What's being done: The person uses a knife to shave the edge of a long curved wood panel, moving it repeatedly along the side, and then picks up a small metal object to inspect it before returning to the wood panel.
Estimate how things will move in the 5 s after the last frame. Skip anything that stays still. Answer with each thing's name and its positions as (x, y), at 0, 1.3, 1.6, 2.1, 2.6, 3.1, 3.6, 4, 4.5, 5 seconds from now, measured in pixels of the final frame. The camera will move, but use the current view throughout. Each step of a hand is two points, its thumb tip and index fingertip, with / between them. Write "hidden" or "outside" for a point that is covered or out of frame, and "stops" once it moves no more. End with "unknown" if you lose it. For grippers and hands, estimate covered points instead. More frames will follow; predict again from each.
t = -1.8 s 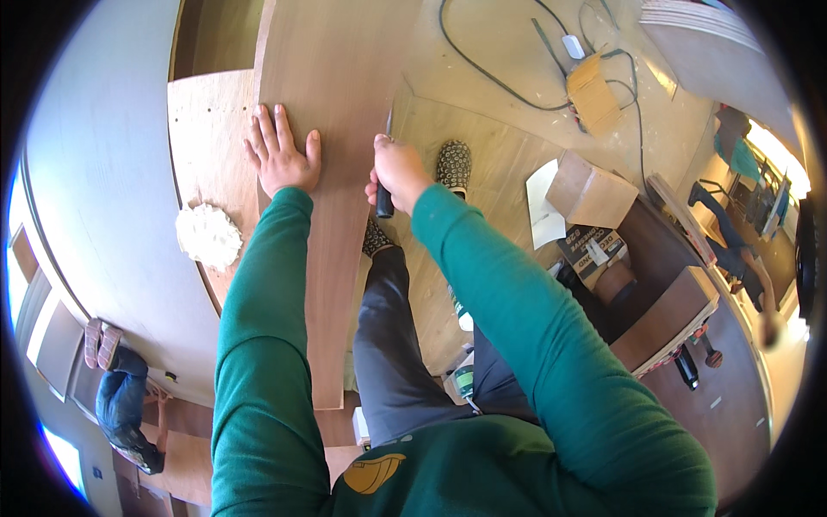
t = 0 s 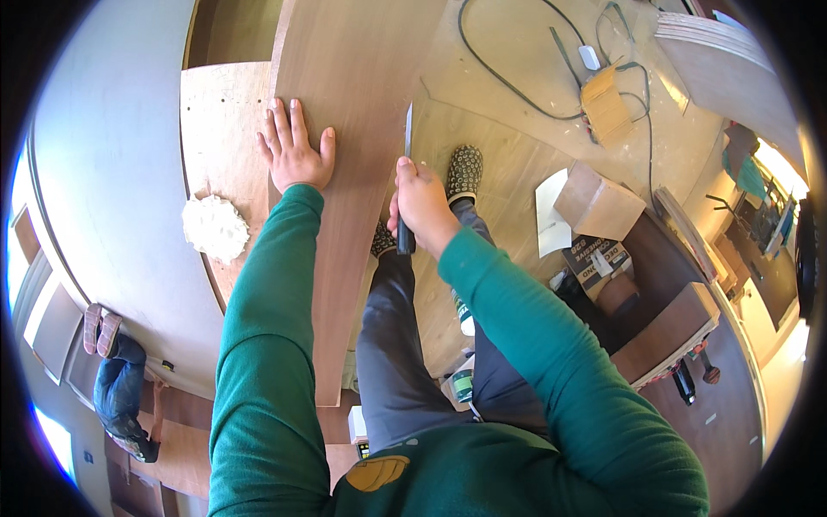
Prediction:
black-handled metal file (knife-like blade): (407, 168) (405, 181) (399, 179) (405, 156) (434, 132) (432, 159) (393, 199) (395, 198) (393, 201) (394, 212)
right hand: (405, 156)/(395, 182) (399, 172)/(391, 197) (395, 160)/(389, 186) (395, 156)/(390, 178) (408, 155)/(411, 130) (408, 185)/(417, 167) (389, 199)/(381, 213) (390, 193)/(384, 210) (387, 175)/(381, 193) (386, 213)/(380, 230)

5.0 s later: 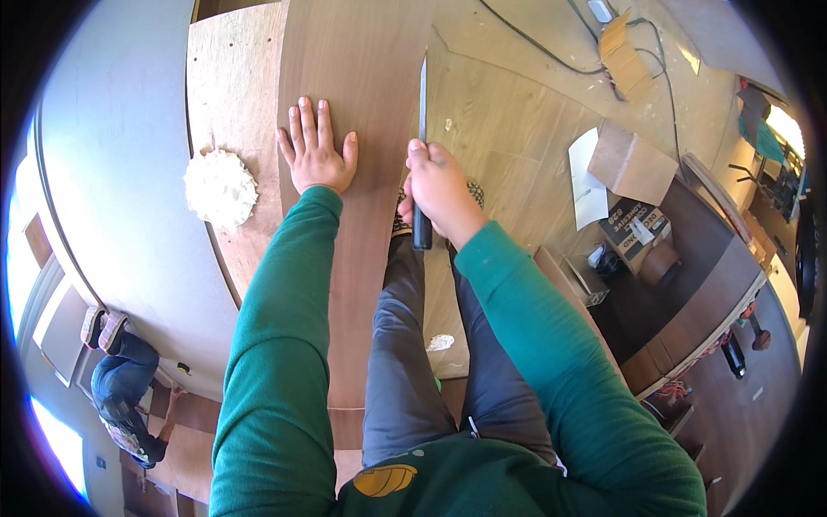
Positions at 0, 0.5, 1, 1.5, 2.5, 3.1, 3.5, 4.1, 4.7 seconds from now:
black-handled metal file (knife-like blade): (423, 142) (419, 144) (416, 168) (419, 163) (405, 201) (405, 213) (402, 229) (520, 295) (520, 310)
right hand: (414, 143)/(408, 165) (411, 130)/(408, 153) (407, 162)/(402, 183) (410, 159)/(406, 182) (396, 192)/(394, 209) (399, 187)/(394, 202) (396, 203)/(392, 218) (511, 301)/(512, 311) (513, 321)/(513, 331)

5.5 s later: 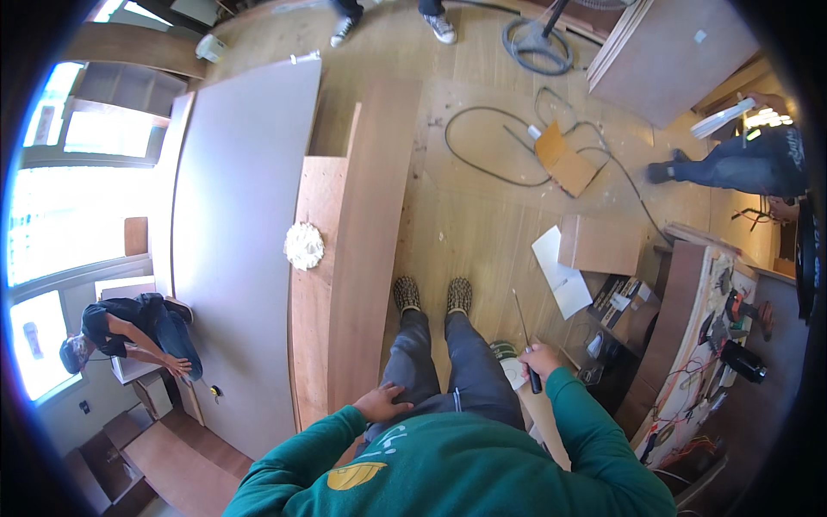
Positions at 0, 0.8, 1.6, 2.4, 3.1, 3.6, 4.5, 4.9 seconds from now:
right hand: (518, 357)/(522, 357) (555, 331)/(557, 338) (559, 323)/(564, 328) (555, 328)/(560, 331) (558, 332)/(565, 333) (552, 331)/(558, 337) stops

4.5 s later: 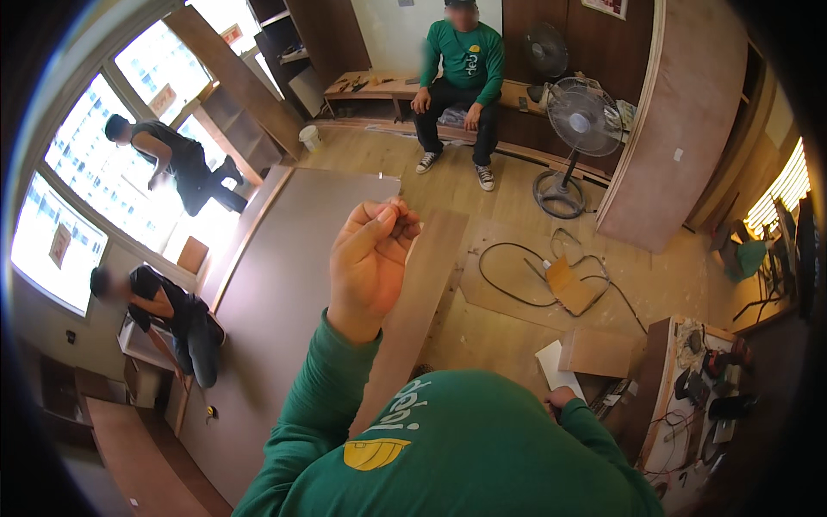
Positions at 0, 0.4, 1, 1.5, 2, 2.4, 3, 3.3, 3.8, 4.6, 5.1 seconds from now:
black-handled metal file (knife-like blade): hidden hidden hidden (551, 390) (516, 307) (511, 293) (521, 292) (540, 277) (531, 285) (544, 376) hidden
left hand: (381, 214)/(382, 216) (392, 217)/(394, 220) (395, 217)/(407, 220) (427, 239)/(430, 238) (503, 309)/(495, 325) (501, 325)/(496, 327) (510, 330)/(506, 328) (519, 348)/(524, 320) (517, 351)/(522, 320) (443, 362)/(447, 362) (346, 496)/(455, 491)
right hand: (544, 399)/(548, 404) (546, 403)/(551, 407) (546, 402)/(550, 406) (548, 400)/(552, 404) (512, 336)/(511, 338) (508, 328)/(504, 325) (517, 330)/(515, 327) (527, 319)/(525, 316) (528, 324)/(522, 321) (539, 383)/(536, 387) (555, 402)/(554, 403)

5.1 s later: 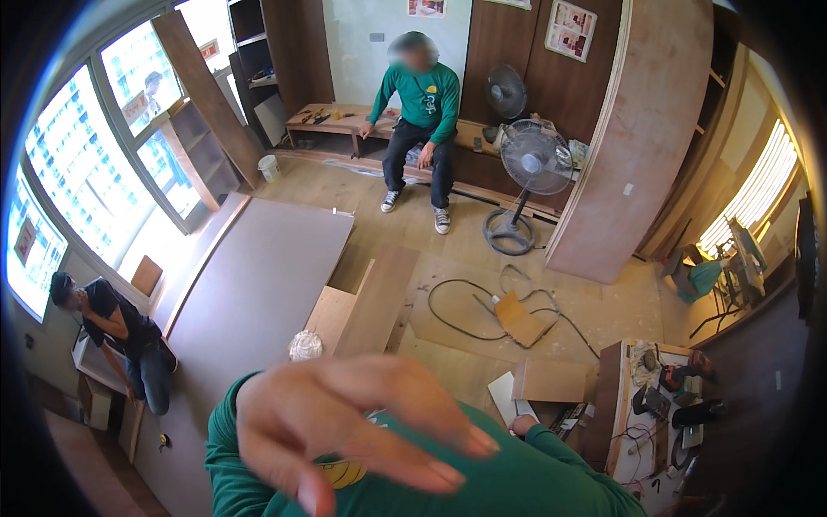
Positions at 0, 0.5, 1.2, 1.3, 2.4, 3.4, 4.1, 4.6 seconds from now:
left hand: (326, 498)/(427, 488) (230, 410)/(247, 402) (319, 436)/(317, 440) (318, 439)/(316, 444) (325, 426)/(321, 426) (333, 425)/(329, 426) (327, 428)/(322, 429) (331, 425)/(329, 427)
right hand: (507, 427)/(507, 429) (491, 432)/(490, 436) (493, 421)/(493, 423) (492, 421)/(492, 423) (491, 432)/(493, 430) (501, 424)/(503, 422) (497, 423)/(497, 420) (498, 422)/(499, 430)

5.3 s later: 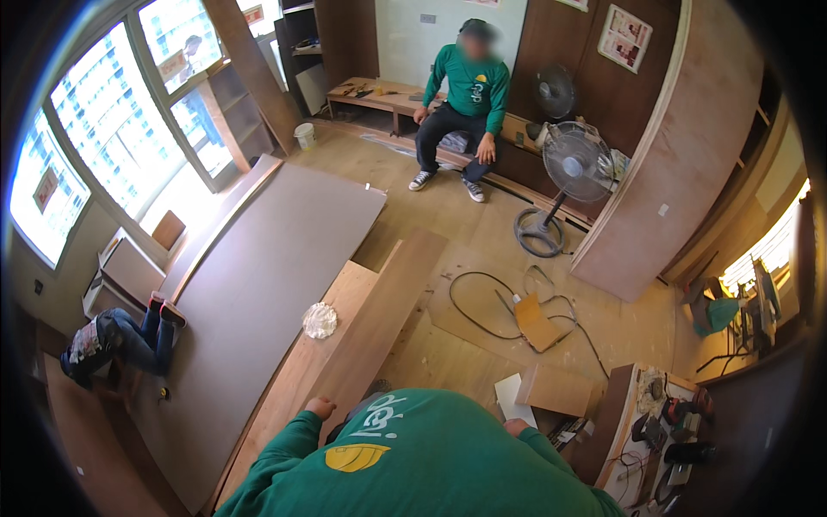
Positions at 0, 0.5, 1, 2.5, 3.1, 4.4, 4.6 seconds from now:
black-handled metal file (knife-like blade): hidden (510, 415) (510, 418) hidden (494, 356) (391, 391) (392, 387)
long brown wood panel: (377, 323) (377, 323) (377, 323) (377, 323) (377, 323) (362, 354) (361, 352)
left hand: (334, 404)/(331, 406) (334, 398)/(332, 402) (375, 392)/(379, 393) (312, 415)/(311, 418) (320, 456)/(320, 459) (318, 404)/(310, 404) (317, 403)/(309, 402)
right hand: (495, 429)/(497, 433) (498, 429)/(500, 431) (495, 430)/(498, 434) (499, 427)/(502, 433) (491, 372)/(499, 355) (379, 388)/(379, 393) (380, 385)/(380, 391)

